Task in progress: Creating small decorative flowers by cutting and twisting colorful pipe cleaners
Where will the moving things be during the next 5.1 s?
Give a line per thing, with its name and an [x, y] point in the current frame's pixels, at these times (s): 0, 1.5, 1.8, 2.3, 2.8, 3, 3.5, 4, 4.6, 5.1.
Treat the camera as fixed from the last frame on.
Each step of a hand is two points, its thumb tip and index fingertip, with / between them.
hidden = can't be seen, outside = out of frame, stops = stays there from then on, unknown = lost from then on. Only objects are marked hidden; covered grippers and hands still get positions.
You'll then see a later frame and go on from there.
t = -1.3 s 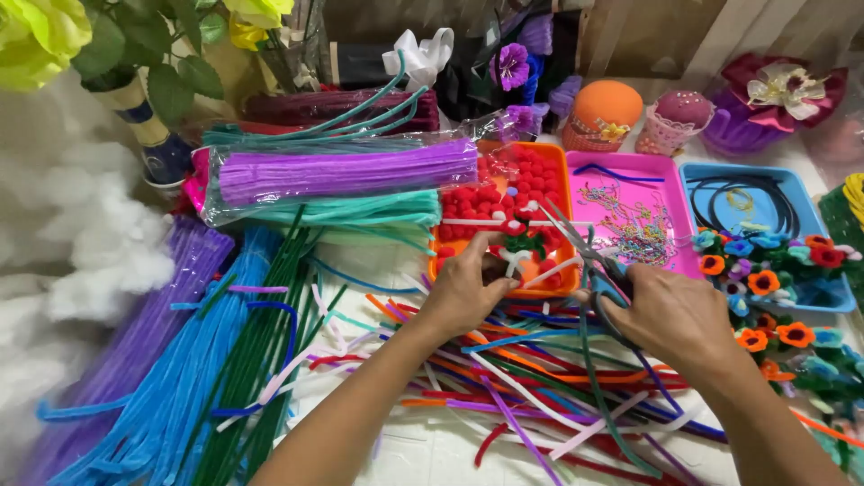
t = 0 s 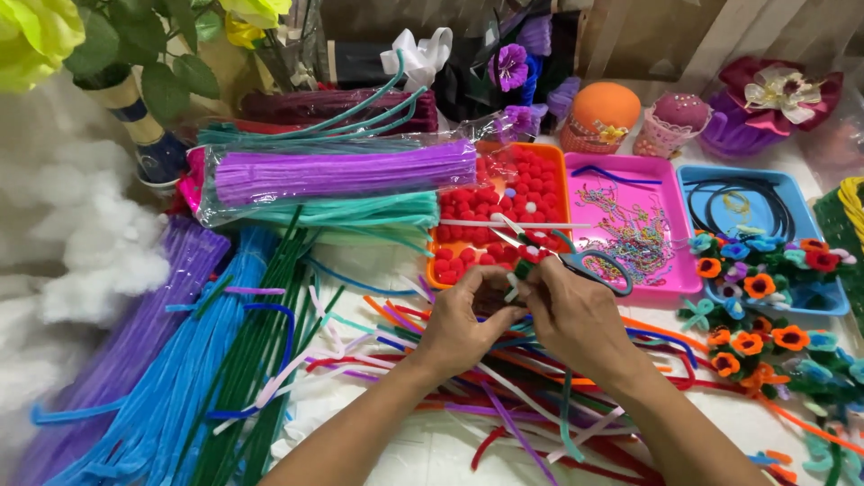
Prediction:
red pipe cleaner flower bouquet: [525, 261] [524, 272] [525, 273] [508, 281] [520, 268] [515, 270] [502, 274] [512, 278] [512, 287] [516, 275]
left hand: [524, 311]/[515, 278] [511, 299]/[513, 291] [510, 297]/[505, 293] [501, 306]/[505, 293] [514, 295]/[508, 297] [511, 296]/[500, 301] [504, 286]/[491, 275] [498, 287]/[496, 281] [502, 301]/[516, 270] [507, 301]/[499, 253]
right hand: [527, 291]/[531, 286] [523, 313]/[504, 310] [516, 310]/[510, 317] [521, 308]/[511, 318] [523, 297]/[518, 304] [522, 299]/[514, 306] [502, 312]/[503, 300] [526, 282]/[517, 279] [521, 298]/[522, 292] [530, 286]/[529, 280]

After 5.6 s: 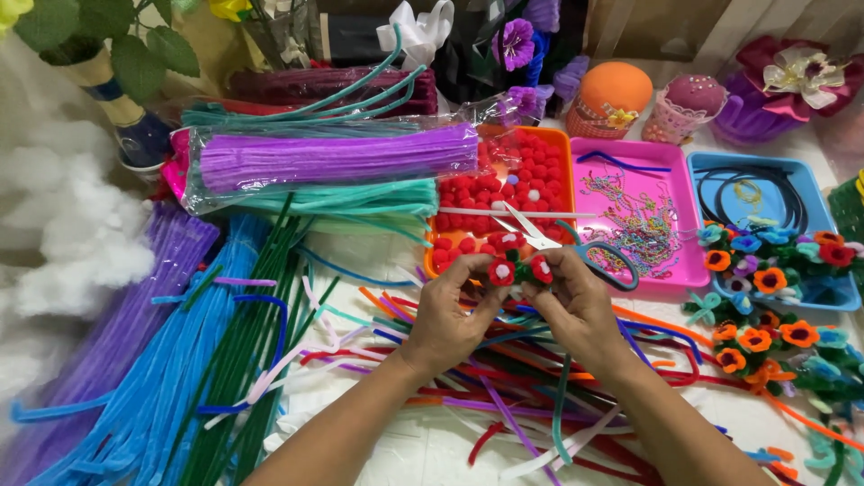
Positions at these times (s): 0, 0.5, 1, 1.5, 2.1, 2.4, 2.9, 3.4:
red pipe cleaner flower bouquet: [517, 265] [517, 265] [496, 255] [503, 263] [514, 269] [516, 267] [518, 269] [510, 266]
left hand: [509, 287]/[503, 267] [508, 292]/[518, 267] [495, 273]/[498, 257] [510, 283]/[504, 260] [508, 298]/[508, 267] [505, 292]/[507, 265] stops
right hand: [525, 284]/[525, 262] [533, 280]/[529, 261] [523, 277]/[522, 268] [513, 286]/[511, 282] [511, 281]/[514, 293] [513, 283]/[515, 293] [518, 285]/[518, 297] [515, 288]/[511, 287]

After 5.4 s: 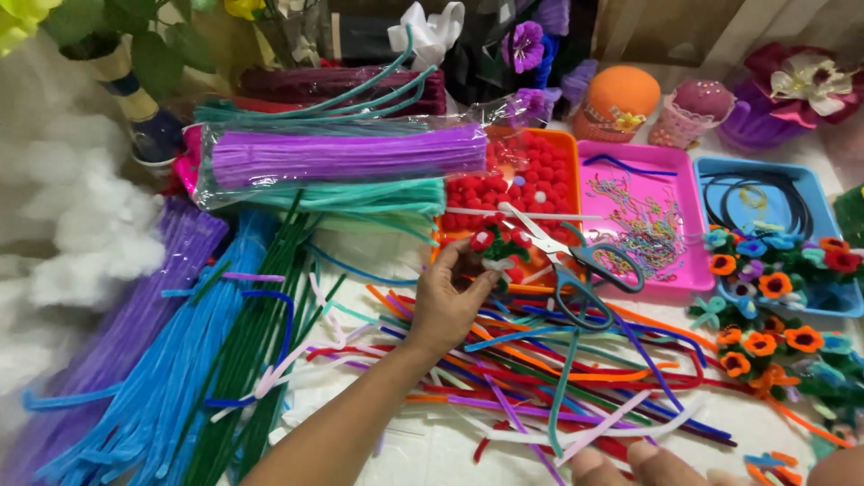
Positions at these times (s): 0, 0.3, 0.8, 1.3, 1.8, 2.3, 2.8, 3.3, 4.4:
red pipe cleaner flower bouquet: [497, 251] [507, 236] [534, 240] [542, 242] [550, 236] [533, 239] [532, 236] [540, 236] [535, 243]
left hand: [498, 273]/[489, 246] [509, 270]/[500, 242] [541, 266]/[534, 258] [532, 254]/[533, 249] [529, 254]/[526, 239] [520, 259]/[520, 253] [513, 261]/[515, 256] [524, 259]/[523, 255] [533, 259]/[518, 244]
right hand: outside/[587, 438] [575, 287]/[590, 266] [549, 268]/[548, 260] [545, 256]/[544, 252] [548, 251]/[543, 247] [538, 259]/[533, 253] [535, 252]/[528, 246] [542, 252]/[535, 248] [540, 263]/[546, 235]

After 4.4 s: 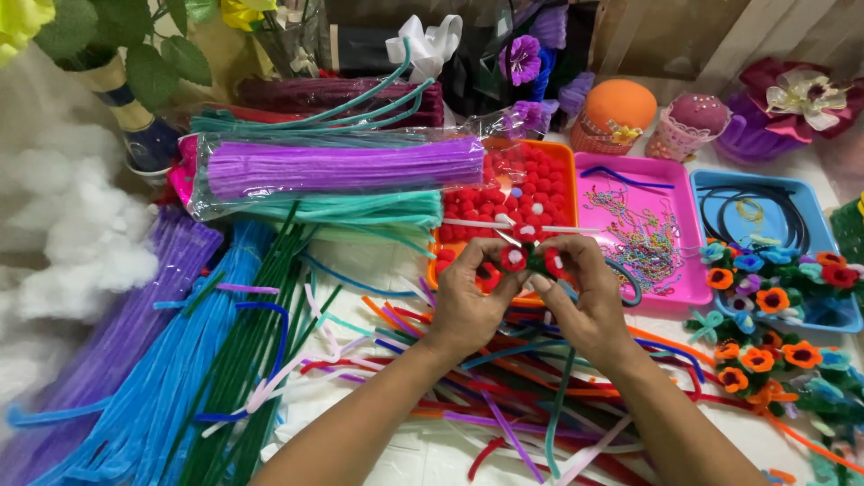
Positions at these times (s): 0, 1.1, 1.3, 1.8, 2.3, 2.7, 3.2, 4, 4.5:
red pipe cleaner flower bouquet: [532, 255] [538, 258] [538, 264] [525, 252] [536, 245] [531, 244] [545, 256] [536, 249] [563, 238]
left hand: [530, 271]/[515, 256] [535, 277]/[525, 255] [540, 277]/[532, 259] [526, 270]/[514, 246] [526, 270]/[519, 241] [525, 269]/[521, 252] [533, 277]/[532, 262] [525, 274]/[523, 260] [550, 259]/[543, 237]
right hand: [537, 275]/[543, 247] [542, 274]/[542, 256] [542, 278]/[539, 261] [540, 280]/[540, 240] [556, 263]/[555, 235] [556, 262]/[551, 216] [582, 256]/[547, 219] [559, 256]/[542, 241] [558, 247]/[552, 239]

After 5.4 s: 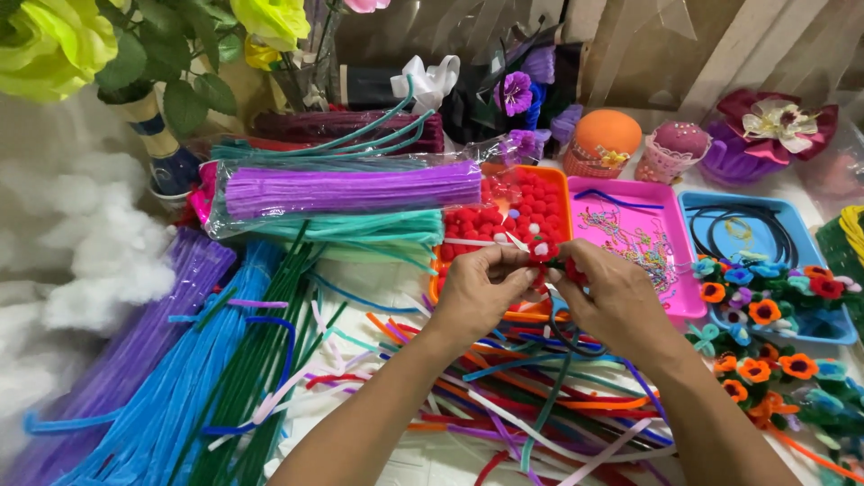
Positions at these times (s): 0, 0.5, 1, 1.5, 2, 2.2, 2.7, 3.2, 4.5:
red pipe cleaner flower bouquet: [553, 262] [557, 260] [551, 261] [550, 286] [549, 283] [550, 283] [553, 284] [526, 254] [537, 255]
left hand: [541, 272]/[541, 259] [539, 265]/[537, 255] [542, 284]/[540, 249] [532, 298]/[548, 277] [537, 286]/[551, 266] [537, 285]/[547, 267] [530, 291]/[544, 258] [530, 271]/[524, 254] [528, 277]/[524, 269]
right hand: [552, 278]/[556, 263] [555, 275]/[557, 257] [552, 275]/[550, 257] [561, 273]/[542, 263] [564, 263]/[550, 264] [566, 262]/[553, 264] [564, 259]/[555, 259] [565, 254]/[553, 242] [558, 261]/[549, 252]

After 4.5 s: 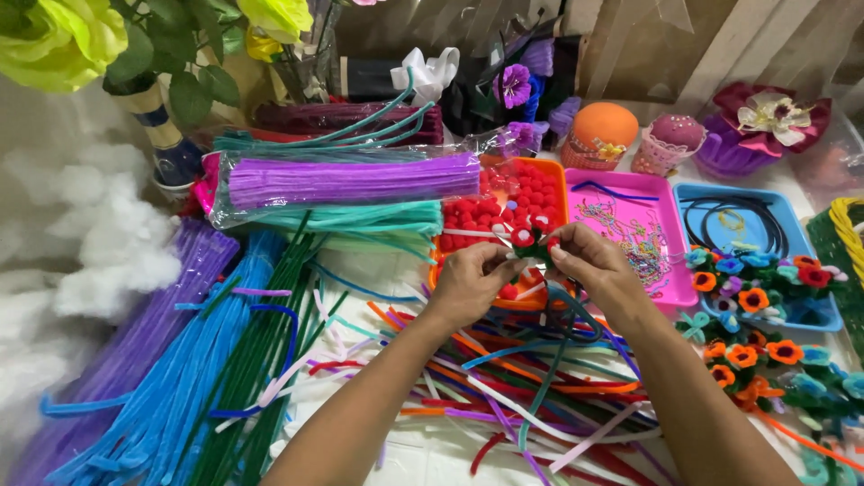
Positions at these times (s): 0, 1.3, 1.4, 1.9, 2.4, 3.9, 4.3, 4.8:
red pipe cleaner flower bouquet: [535, 243] [648, 306] [599, 325] [520, 306] [512, 300] [518, 272] stops
orange pipe cleaner flower bouquet: [763, 351] [763, 351] [763, 351] [747, 350] [777, 353] stops
left hand: [526, 264]/[521, 256] [551, 311]/[556, 283] [566, 348]/[574, 298] [522, 315]/[522, 287] [513, 310]/[511, 282] [523, 275]/[528, 247] stops
right hand: [554, 249]/[546, 240] [675, 326]/[653, 317] [624, 344]/[604, 332] [729, 343]/[754, 339] [805, 345]/[807, 362] [657, 242]/[652, 242] [647, 245]/[641, 246] [644, 246]/[629, 247]

